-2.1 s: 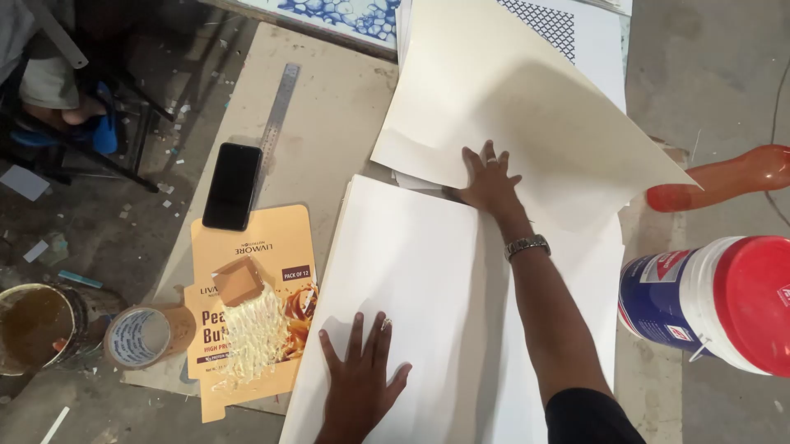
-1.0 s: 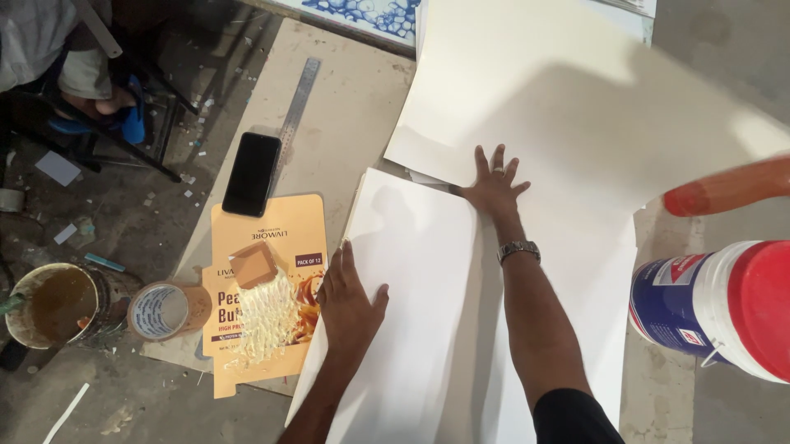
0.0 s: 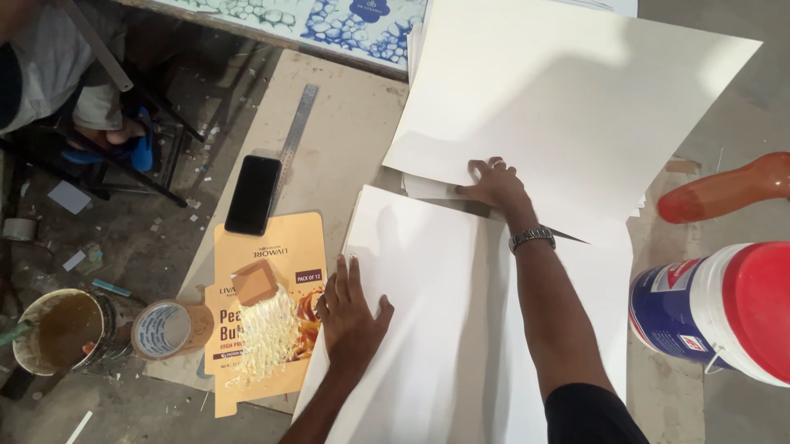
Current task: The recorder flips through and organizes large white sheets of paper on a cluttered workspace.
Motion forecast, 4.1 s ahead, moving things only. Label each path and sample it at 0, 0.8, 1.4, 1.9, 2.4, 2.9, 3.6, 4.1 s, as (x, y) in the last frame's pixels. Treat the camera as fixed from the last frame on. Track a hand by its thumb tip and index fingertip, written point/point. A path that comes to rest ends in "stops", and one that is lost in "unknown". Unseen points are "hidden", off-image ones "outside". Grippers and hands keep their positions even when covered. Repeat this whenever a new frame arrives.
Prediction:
large white paper sheet: (555, 111) (509, 148) (511, 139) (517, 150) (527, 123) (521, 123) (464, 311) (462, 326)
left hand: (380, 299)/(350, 261) (380, 298)/(352, 258) (379, 299)/(351, 259) (381, 296)/(350, 259) (382, 299)/(350, 262) (381, 295)/(351, 258) (379, 287)/(346, 250) (381, 282)/(335, 239)
right hand: (454, 194)/(472, 165) (453, 199)/(474, 162) (446, 204)/(473, 161) (465, 174)/(473, 161) (464, 158)/(468, 151) (458, 172)/(473, 147) (449, 193)/(455, 176) (483, 210)/(497, 195)

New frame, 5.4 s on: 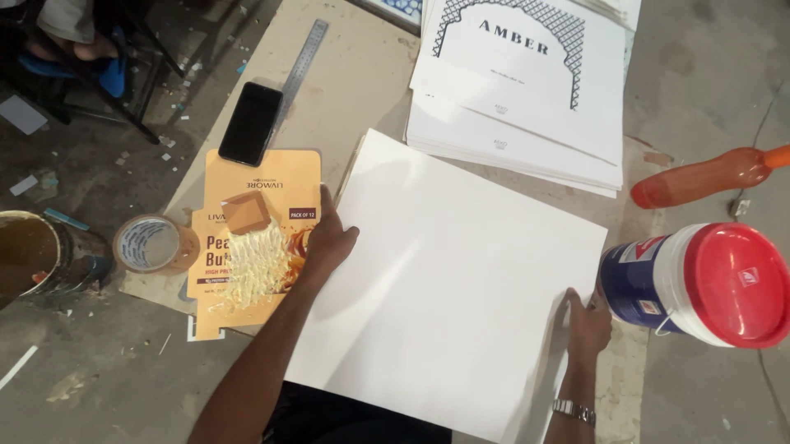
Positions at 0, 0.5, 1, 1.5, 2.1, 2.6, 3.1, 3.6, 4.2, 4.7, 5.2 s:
large white paper sheet: (447, 290) (451, 289) (425, 285) (471, 284) (432, 270) (439, 261) (457, 256) stops
left hand: (352, 232)/(317, 186) (357, 232)/(314, 189) (358, 230)/(324, 183) (339, 238)/(340, 212) (273, 289)/(262, 259) (319, 291)/(362, 288) (341, 250)/(368, 258) (334, 248)/(373, 248) (338, 245)/(383, 241) (335, 243)/(377, 234) (354, 244)/(381, 238)
right hand: (568, 289)/(594, 292) (564, 295)/(595, 289) (397, 241)/(408, 222) (396, 240)/(407, 214) (397, 241)/(410, 216) (399, 238)/(403, 221) (386, 254)/(384, 236) (375, 260)/(376, 248) (379, 249)/(383, 246) (383, 244)/(383, 240) (371, 241)/(367, 238)

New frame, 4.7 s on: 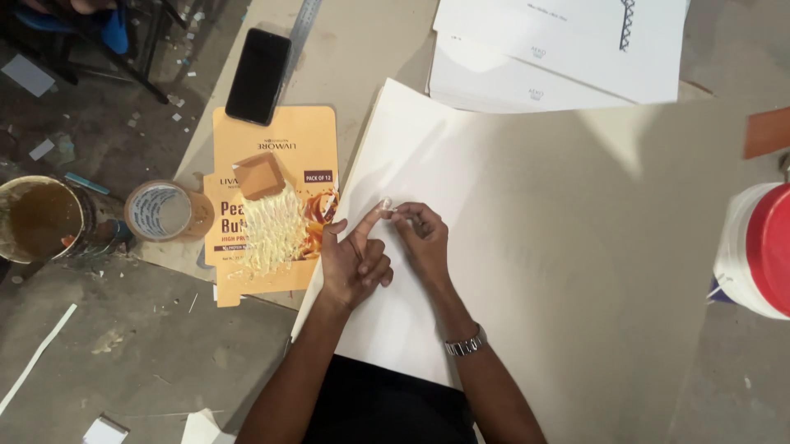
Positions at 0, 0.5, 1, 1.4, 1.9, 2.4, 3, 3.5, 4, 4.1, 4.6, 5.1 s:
large white paper sheet: (512, 259) (512, 259) (512, 259) (512, 259) (512, 259) (478, 248) (468, 252) (468, 247) (487, 258) (490, 261) (497, 261) (497, 260)
left hand: (344, 218)/(389, 206) (364, 219)/(393, 210) (362, 228)/(389, 217) (366, 222)/(396, 219) (368, 239)/(374, 228) (362, 237)/(367, 218) (376, 236)/(389, 193) (271, 262)/(245, 233) (245, 193)/(245, 147) (244, 168)/(252, 127) (262, 169)/(259, 115) (260, 171)/(261, 135)
right hand: (396, 217)/(395, 212) (383, 217)/(378, 213) (315, 179)/(299, 172) (317, 170)/(320, 174) (418, 168)/(413, 165) (441, 175)/(442, 149) (439, 176)/(441, 151) (439, 176)/(442, 153) (447, 182)/(439, 163) (448, 184)/(441, 165) (449, 185)/(442, 166) (431, 184)/(447, 154)

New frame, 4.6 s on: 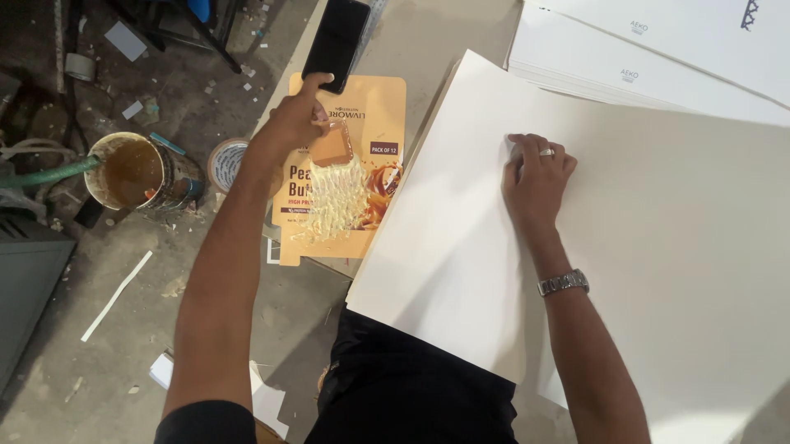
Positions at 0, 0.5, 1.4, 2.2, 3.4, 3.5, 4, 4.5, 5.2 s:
large white paper sheet: (562, 247) (562, 245) (549, 249) (561, 253) (525, 253) (526, 253) (545, 261) (549, 252) (558, 253)
left hand: (327, 135)/(328, 80) (325, 136)/(329, 99) (337, 201)/(334, 181) (445, 94)/(456, 68) (338, 322)/(384, 273) (334, 320)/(379, 268) (332, 318)/(370, 263) (339, 323)/(369, 268) (448, 85)/(453, 63)
right hand: (518, 160)/(512, 139) (497, 159)/(519, 126) (497, 156)/(534, 120) (494, 158)/(535, 116) (685, 170)/(708, 174) (685, 166)/(704, 174) (664, 159)/(698, 141) (491, 128)/(500, 108) (492, 134)/(507, 106)

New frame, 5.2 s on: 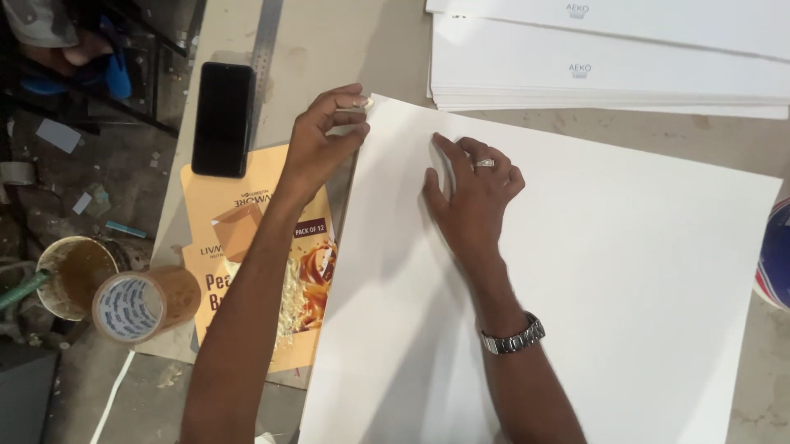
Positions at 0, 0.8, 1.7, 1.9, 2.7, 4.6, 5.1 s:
large white paper sheet: (531, 302) (543, 296) (542, 301) (539, 301) (532, 301) hidden (508, 313)
left hand: (366, 130)/(366, 104) (359, 130)/(369, 109) (365, 115)/(376, 104) (364, 128)/(375, 119) (335, 263)/(348, 260) (289, 442)/outside (316, 208)/(349, 169)

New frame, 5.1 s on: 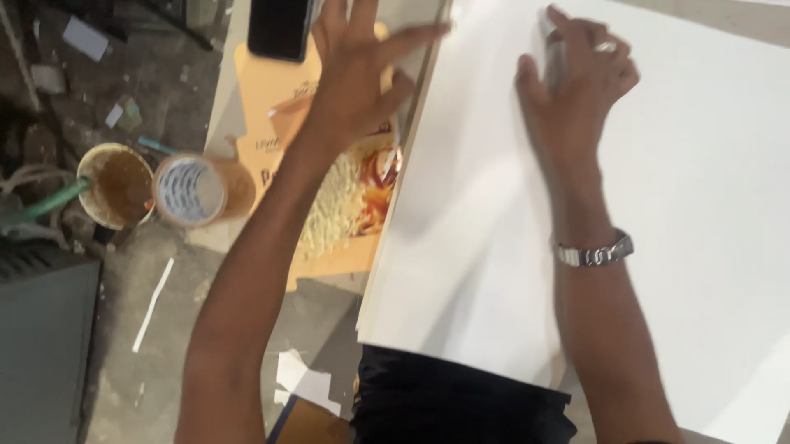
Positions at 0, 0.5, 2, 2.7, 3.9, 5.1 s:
large white paper sheet: (592, 210) (619, 206) (595, 218) (645, 227) outside outside
left hand: (391, 86)/(438, 32) (413, 34)/(458, 11) (344, 340)/(359, 320) (431, 341)/(473, 288) (513, 280)/(517, 250) (346, 190)/(330, 158)
right hand: (526, 70)/(554, 20) (522, 70)/(549, 19) (533, 83)/(554, 33) (510, 378)/(525, 280) outside outside

